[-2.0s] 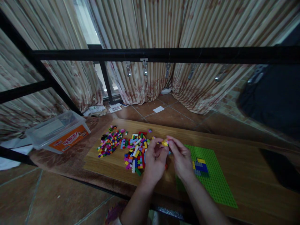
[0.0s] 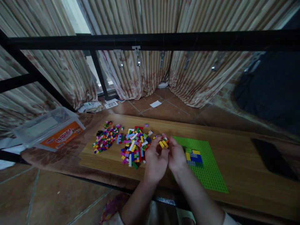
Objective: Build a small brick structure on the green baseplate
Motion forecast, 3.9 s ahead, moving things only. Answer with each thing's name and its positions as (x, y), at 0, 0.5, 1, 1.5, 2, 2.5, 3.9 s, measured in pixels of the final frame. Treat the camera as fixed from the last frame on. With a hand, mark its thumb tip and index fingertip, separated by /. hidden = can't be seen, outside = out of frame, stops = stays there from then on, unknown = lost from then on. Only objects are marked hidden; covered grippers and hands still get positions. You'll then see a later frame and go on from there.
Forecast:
yellow brick: (162, 145) (144, 139) hidden hidden hidden hidden hidden
thin yellow brick: (165, 144) (159, 142) (155, 143) (151, 143) hidden hidden hidden
red brick: hidden hidden hidden (152, 149) (152, 149) (156, 146) (193, 149)
left hand: (165, 148)/(164, 137) (146, 143)/(147, 134) (140, 146)/(145, 137) (136, 145)/(141, 137) (135, 143)/(140, 136) (143, 142)/(148, 137) (187, 150)/(194, 144)
right hand: (168, 136)/(164, 135) (159, 136)/(159, 135) (152, 143)/(143, 140) (155, 146)/(149, 143) (153, 150)/(149, 146) (155, 148)/(153, 144) (193, 151)/(192, 148)

